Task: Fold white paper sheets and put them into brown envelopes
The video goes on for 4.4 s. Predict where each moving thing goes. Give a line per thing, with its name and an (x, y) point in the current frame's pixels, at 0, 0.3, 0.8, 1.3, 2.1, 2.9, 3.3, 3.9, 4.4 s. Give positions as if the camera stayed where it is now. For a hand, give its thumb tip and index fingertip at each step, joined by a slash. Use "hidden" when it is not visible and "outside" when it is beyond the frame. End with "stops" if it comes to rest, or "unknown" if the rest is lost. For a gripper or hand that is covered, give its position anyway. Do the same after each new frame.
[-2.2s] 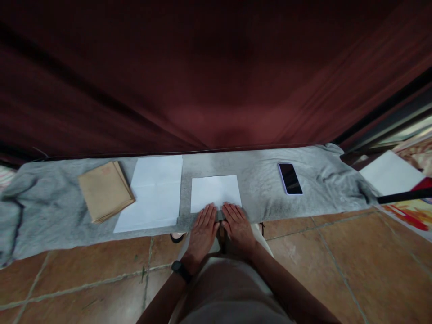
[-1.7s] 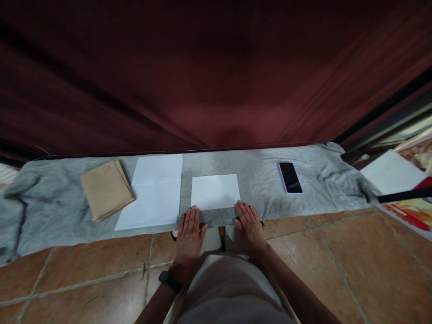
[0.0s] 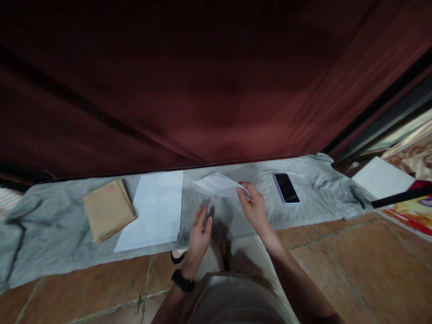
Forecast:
folded white paper sheet: (220, 185) (221, 204) (221, 212) (215, 210) stops
left hand: (209, 219)/(208, 208) (200, 220)/(201, 215) (206, 225)/(202, 216) (200, 227)/(200, 219) (222, 238)/(221, 224) (227, 243)/(229, 224) (229, 243)/(233, 227) (226, 247)/(230, 230) (207, 241)/(208, 227)
right hand: (238, 192)/(234, 190) (224, 224)/(217, 222) (234, 225)/(228, 215) (234, 209)/(231, 199) (213, 221)/(205, 214) (216, 211)/(210, 203) (227, 204)/(221, 196) (233, 228)/(226, 217) (233, 236)/(227, 222)

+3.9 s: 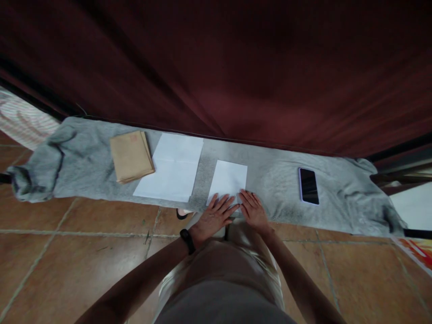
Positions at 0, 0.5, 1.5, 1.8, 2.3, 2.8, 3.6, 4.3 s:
left hand: (231, 222)/(239, 208) (214, 211)/(217, 199) (213, 212)/(225, 199) (211, 213)/(221, 202) (214, 204)/(218, 202) (214, 189)/(213, 193) (214, 185)/(213, 181) (214, 186)/(213, 180)
right hand: (241, 207)/(237, 195) (239, 214)/(237, 200) (246, 212)/(236, 202) (246, 213)/(235, 205) (246, 205)/(239, 201) (246, 194)/(242, 197) (245, 190)/(245, 183) (245, 190)/(245, 183)

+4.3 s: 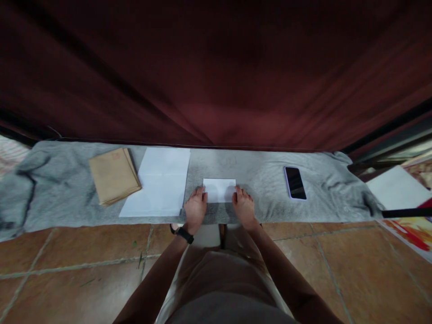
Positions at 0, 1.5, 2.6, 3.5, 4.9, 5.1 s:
left hand: (204, 195)/(204, 189) (218, 216)/(212, 197) (217, 215)/(215, 197) (223, 218)/(222, 201) (216, 206)/(218, 196) (219, 198)/(219, 189)
right hand: (236, 195)/(235, 188) (226, 208)/(229, 193) (225, 200)/(226, 188) (236, 196)/(233, 185) (224, 205)/(219, 196) (225, 197)/(221, 188)

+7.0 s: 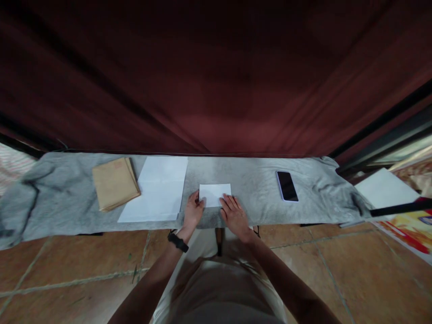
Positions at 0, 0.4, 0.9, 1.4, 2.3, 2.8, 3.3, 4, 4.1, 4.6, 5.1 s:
folded white paper sheet: (215, 195) (215, 194) (215, 194) (221, 186) (217, 197) stops
left hand: (202, 199)/(202, 192) (203, 199)/(201, 192) (204, 196)/(199, 190) (200, 189)/(201, 189) (203, 201)/(200, 184) unknown
right hand: (221, 211)/(219, 200) (214, 217)/(212, 206) (215, 215)/(213, 203) (225, 195)/(220, 192) (228, 210)/(222, 205) (217, 208)/(212, 199) (216, 208)/(213, 197) (225, 208)/(220, 196) (229, 208)/(223, 196) (217, 213)/(213, 204) (221, 210)/(214, 202)

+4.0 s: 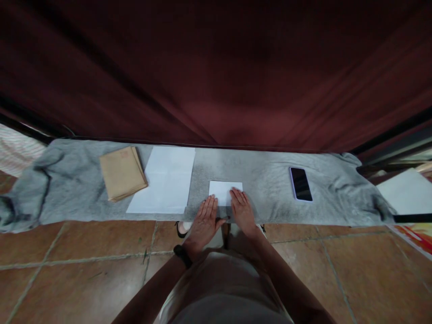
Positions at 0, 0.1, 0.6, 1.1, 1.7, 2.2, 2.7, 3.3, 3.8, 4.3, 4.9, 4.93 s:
left hand: (224, 219)/(218, 199) (223, 220)/(218, 200) (219, 215)/(220, 200) (222, 200)/(222, 187) (225, 205)/(224, 193) (225, 214)/(225, 206) (223, 218)/(226, 205) (223, 219)/(225, 203) (229, 205)/(228, 190) (218, 202)/(215, 186) stops
right hand: (234, 204)/(229, 191) (238, 204)/(232, 192) (225, 209)/(221, 199) (229, 205)/(223, 198) (232, 197)/(228, 187) (218, 202)/(210, 198) (221, 193)/(216, 185) (237, 201)/(235, 191) stops

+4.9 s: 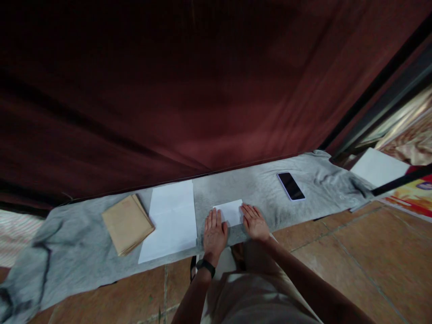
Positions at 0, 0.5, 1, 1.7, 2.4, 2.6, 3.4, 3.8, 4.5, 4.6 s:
brown envelope: (127, 224) (127, 224) (127, 224) (127, 224) hidden hidden (157, 221) (190, 220) (201, 226) (202, 226)
left hand: (225, 224)/(220, 210) (226, 226)/(225, 212) (231, 241)/(225, 225) (233, 240)/(228, 225) unknown
right hand: (246, 218)/(241, 208) (245, 218)/(239, 207) (234, 224)/(229, 214) (233, 225)/(225, 216) (236, 225)/(231, 214) (236, 224)/(231, 214) (236, 221)/(231, 212) (219, 220)/(216, 218) (225, 221)/(224, 226) unknown

